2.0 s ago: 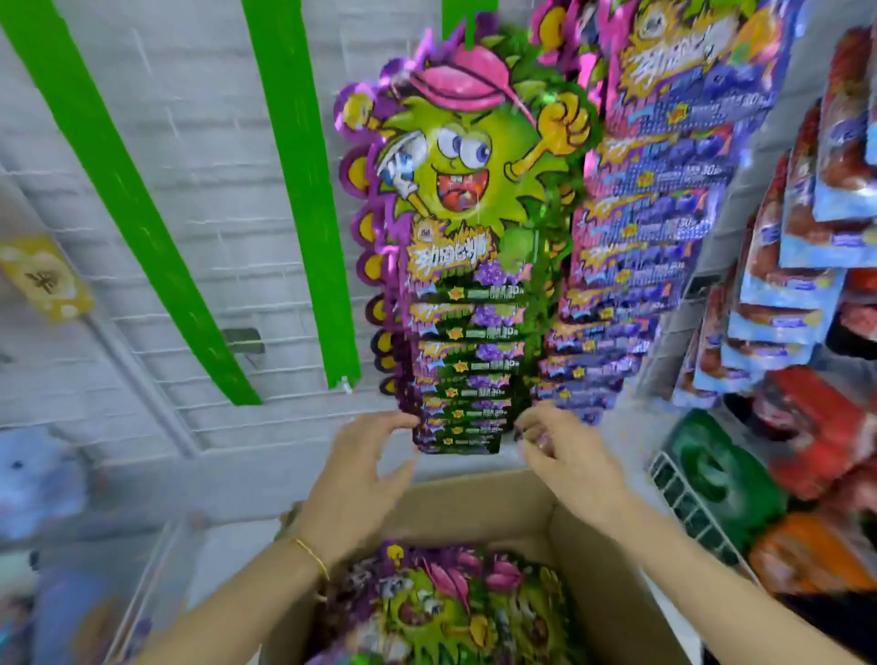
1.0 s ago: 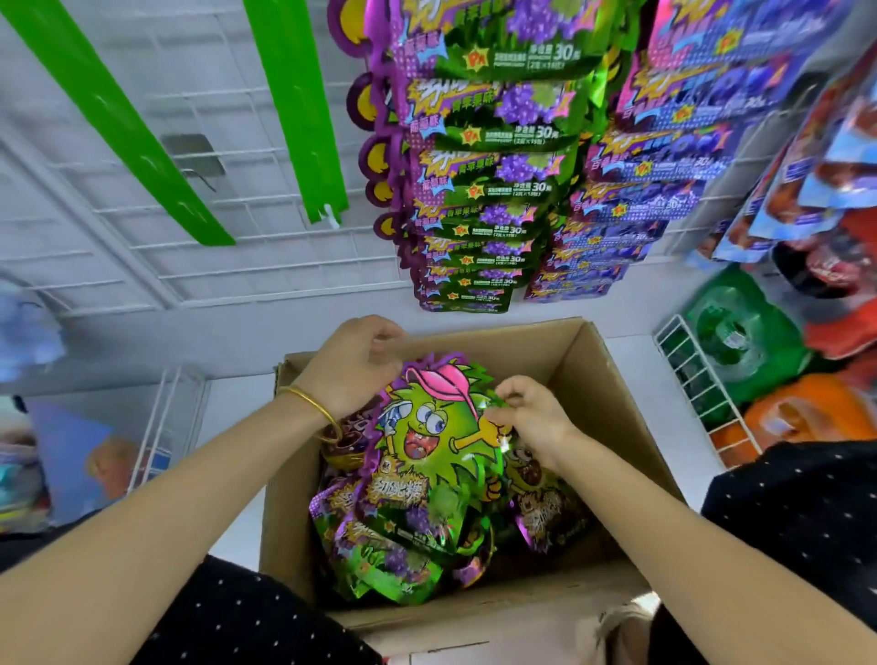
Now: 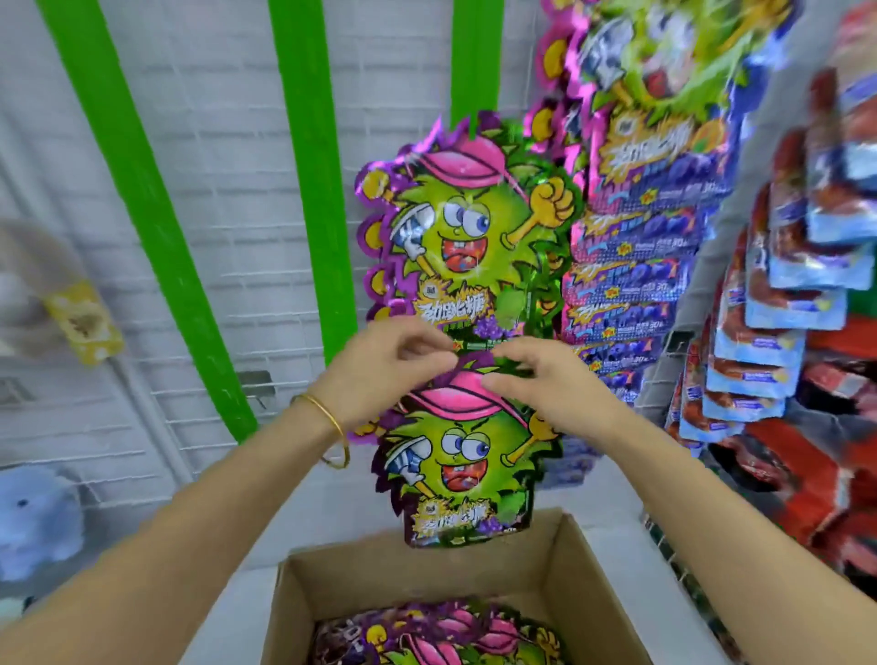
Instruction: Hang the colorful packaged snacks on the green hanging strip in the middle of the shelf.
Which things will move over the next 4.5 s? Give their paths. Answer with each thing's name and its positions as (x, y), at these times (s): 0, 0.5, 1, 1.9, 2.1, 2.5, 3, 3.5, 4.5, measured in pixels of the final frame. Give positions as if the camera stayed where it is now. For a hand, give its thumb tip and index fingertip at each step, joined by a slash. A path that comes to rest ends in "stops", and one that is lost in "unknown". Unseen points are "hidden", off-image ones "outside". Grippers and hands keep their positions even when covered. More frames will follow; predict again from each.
green monster candy bag: (463, 450) (492, 170) (488, 148) (496, 240) stops
green monster candy bag: (432, 653) (432, 653) (432, 653) (432, 653) (432, 653) outside (427, 660) (454, 561) (498, 38)
left hand: (456, 358)/(458, 349) (469, 26)/(464, 38) (477, 7)/(477, 28) (430, 350)/(438, 300) (413, 549)/(427, 506) (415, 565)/(421, 533) (414, 565)/(413, 519) (437, 485)/(411, 503) outside
right hand: (473, 376)/(465, 363) (505, 85)/(509, 75) (497, 14)/(516, 4) (529, 313)/(530, 287) (509, 549)/(510, 539) outside (483, 615)/(485, 589) (472, 480)/(470, 467) outside

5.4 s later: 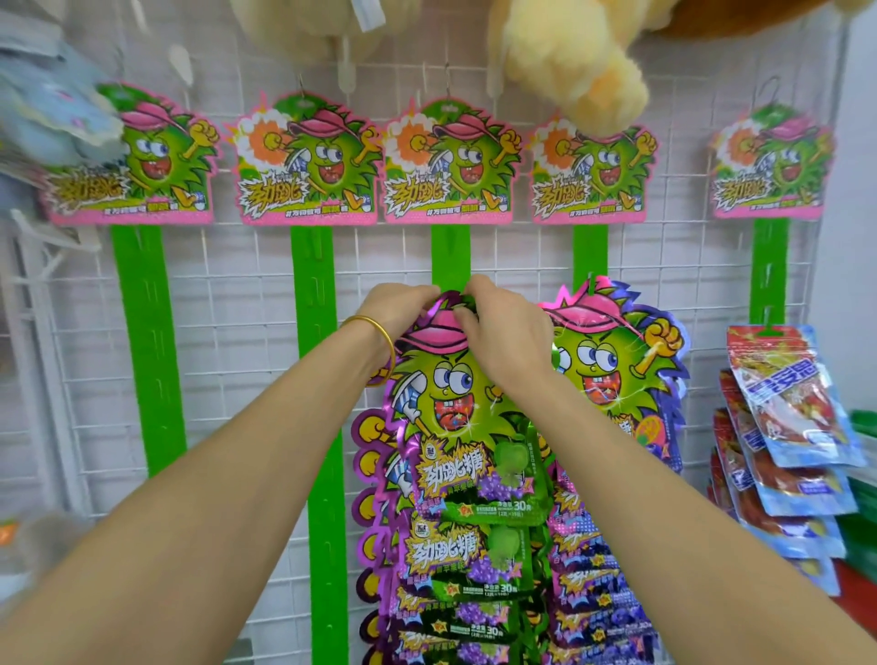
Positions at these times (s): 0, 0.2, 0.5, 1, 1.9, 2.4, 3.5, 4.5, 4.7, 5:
green monster candy bag: (459, 411) (462, 414) (459, 429) (466, 414) (470, 418) (468, 419) (459, 512) stops
left hand: (442, 289)/(440, 308) (442, 292)/(439, 310) (441, 288)/(438, 312) (439, 292)/(438, 309) (446, 298)/(443, 311) (442, 292)/(438, 311) (414, 591)/(387, 501) outside/(398, 582) outside outside
right hand: (459, 301)/(471, 291) (462, 306)/(472, 295) (464, 323)/(475, 311) (463, 304)/(471, 299) (467, 303)/(473, 290) (464, 310)/(472, 303) (533, 570)/(526, 534) (547, 663)/(547, 584) outside outside

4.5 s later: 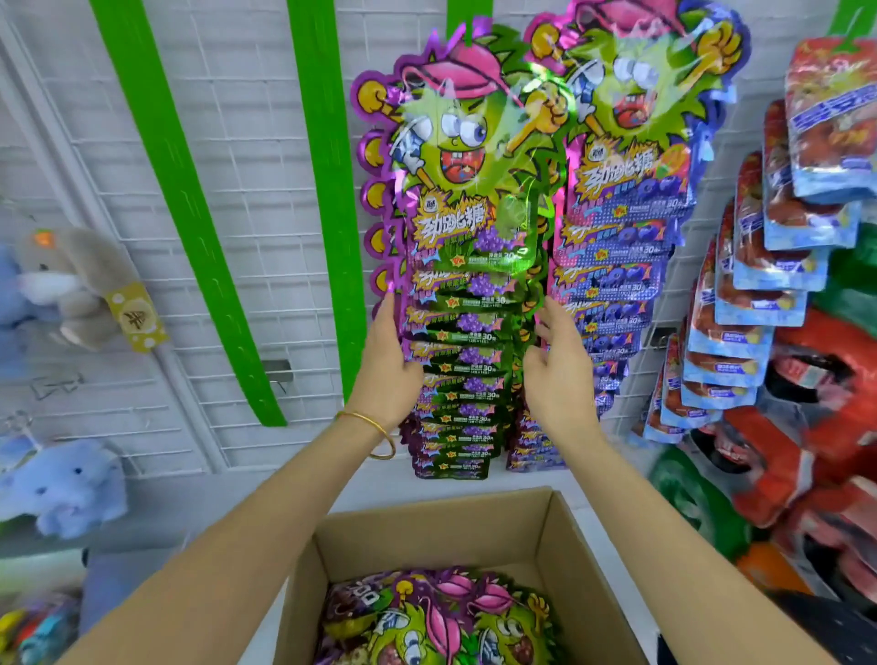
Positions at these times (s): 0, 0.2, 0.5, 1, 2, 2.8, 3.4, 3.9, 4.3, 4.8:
green monster candy bag: (510, 631) (510, 631) (510, 631) (510, 633) (497, 455) (509, 61) (482, 57) (472, 96) (469, 85) hidden
left hand: (413, 365)/(410, 292) (390, 495)/(389, 439) (398, 526)/(395, 493) (394, 552)/(385, 516) (485, 424)/(469, 429) outside outside outside (382, 228)/(395, 175) (301, 594)/(271, 568)
right hand: (537, 348)/(545, 296) (525, 515)/(515, 489) (497, 621)/(506, 596) (496, 612)/(498, 560) (507, 405)/(500, 403) outside outside outside (463, 186)/(464, 165) (431, 592)/(435, 589)

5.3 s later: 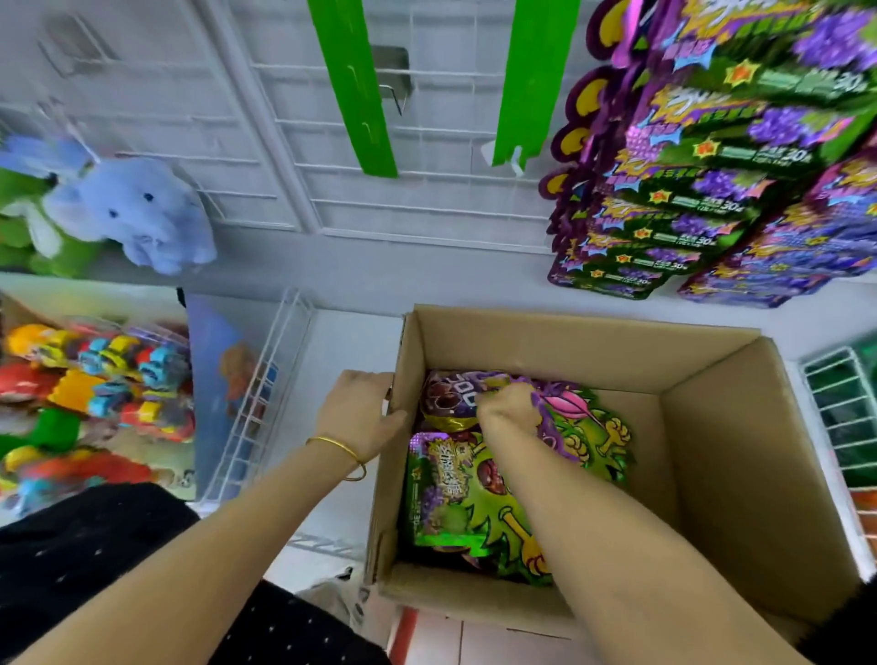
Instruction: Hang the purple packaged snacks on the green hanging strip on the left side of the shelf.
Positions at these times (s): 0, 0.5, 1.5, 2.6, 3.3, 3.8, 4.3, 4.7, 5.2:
green monster candy bag: (477, 500) (477, 500) (597, 484) (609, 481) stops
purple grape gummy pouch: (455, 398) (574, 417) (457, 328) (545, 183) (521, 161) (512, 160) (512, 192) (502, 179) (511, 191)
left hand: (402, 406)/(392, 406) (428, 386)/(400, 333) (447, 290)/(429, 295) (548, 59)/(525, 89) (545, 61)/(519, 83) (535, 59)/(512, 87) (526, 61)/(520, 70) (491, 132)/(498, 109) (451, 279)/(461, 240)
right hand: (483, 394)/(503, 398) (613, 423)/(615, 402) (536, 482)/(560, 418) (557, 113)/(551, 147) (554, 92)/(581, 139) (544, 98)/(577, 142) (529, 127)/(571, 181) (533, 145)/(537, 187) (513, 375)/(522, 364)

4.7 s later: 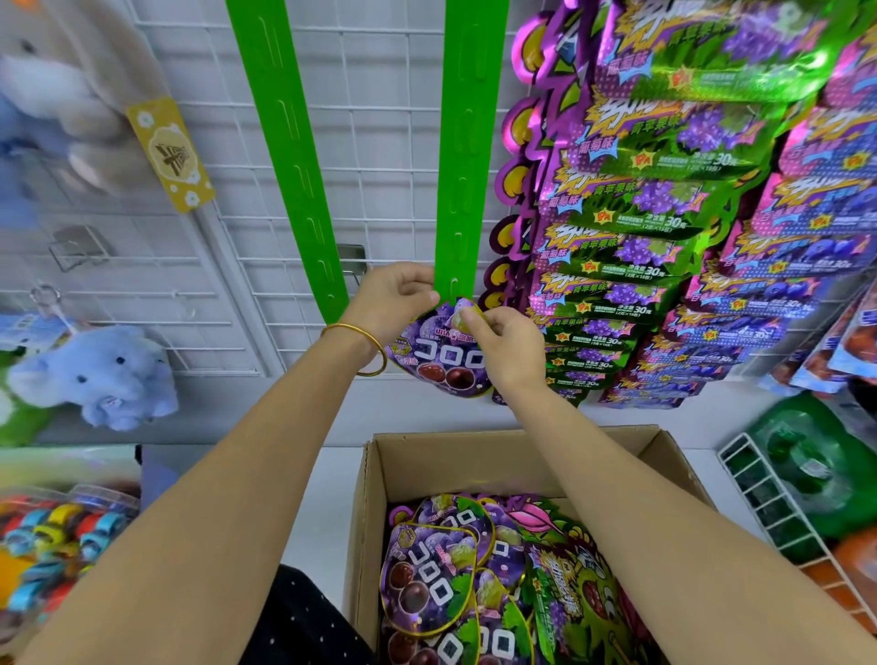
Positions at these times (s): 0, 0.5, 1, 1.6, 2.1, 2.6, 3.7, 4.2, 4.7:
purple grape gummy pouch: (428, 576) (428, 576) (421, 586) (491, 414) (469, 306) (471, 296) (455, 343) stops
purple grape gummy pouch: (499, 635) (499, 635) (499, 635) (499, 635) (499, 635) (499, 635) (499, 635) (496, 629) (509, 469)
left hand: (433, 300)/(436, 282) (411, 416)/(416, 382) (412, 412)/(419, 387) (457, 380)/(454, 380) (457, 206)/(459, 206) (463, 204)/(469, 211) (412, 382)/(413, 358) (423, 401)/(429, 383) (510, 415)/(491, 422)
right hand: (465, 306)/(472, 335) (474, 496)/(481, 483) (455, 555)/(461, 546) (507, 371)/(514, 386) (487, 252)/(492, 237) (486, 247)/(486, 225) (495, 509)/(500, 490) (502, 571)/(510, 584) (526, 403)/(526, 401)

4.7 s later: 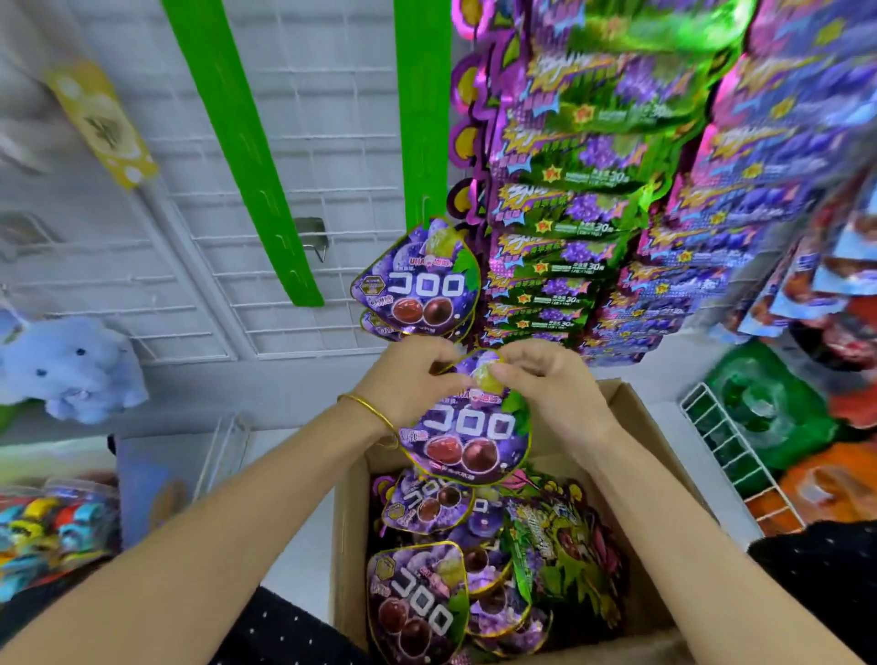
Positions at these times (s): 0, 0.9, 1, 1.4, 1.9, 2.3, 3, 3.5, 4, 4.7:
purple grape gummy pouch: (466, 422) (426, 221) (426, 221) (418, 246) (415, 262) stops
purple grape gummy pouch: (429, 500) (429, 500) (429, 500) (429, 500) (429, 500) (424, 501) (443, 468) (437, 404) (442, 247) (427, 203)
left hand: (474, 379)/(456, 387) (420, 111)/(400, 155) (419, 111)/(398, 153) (411, 167)/(411, 188) (387, 333)/(394, 304) (396, 385)/(399, 368) (399, 397)/(395, 378) (427, 364)/(412, 365) (416, 85)/(403, 87) (414, 43)/(417, 86)
right hand: (488, 366)/(488, 365) (447, 150)/(437, 140) (446, 153)/(436, 143) (440, 186)/(440, 178) (470, 360)/(470, 349) (444, 493)/(470, 480) (471, 487)/(474, 467) (479, 393)/(472, 376) (469, 177)/(476, 155) (450, 124)/(442, 105)

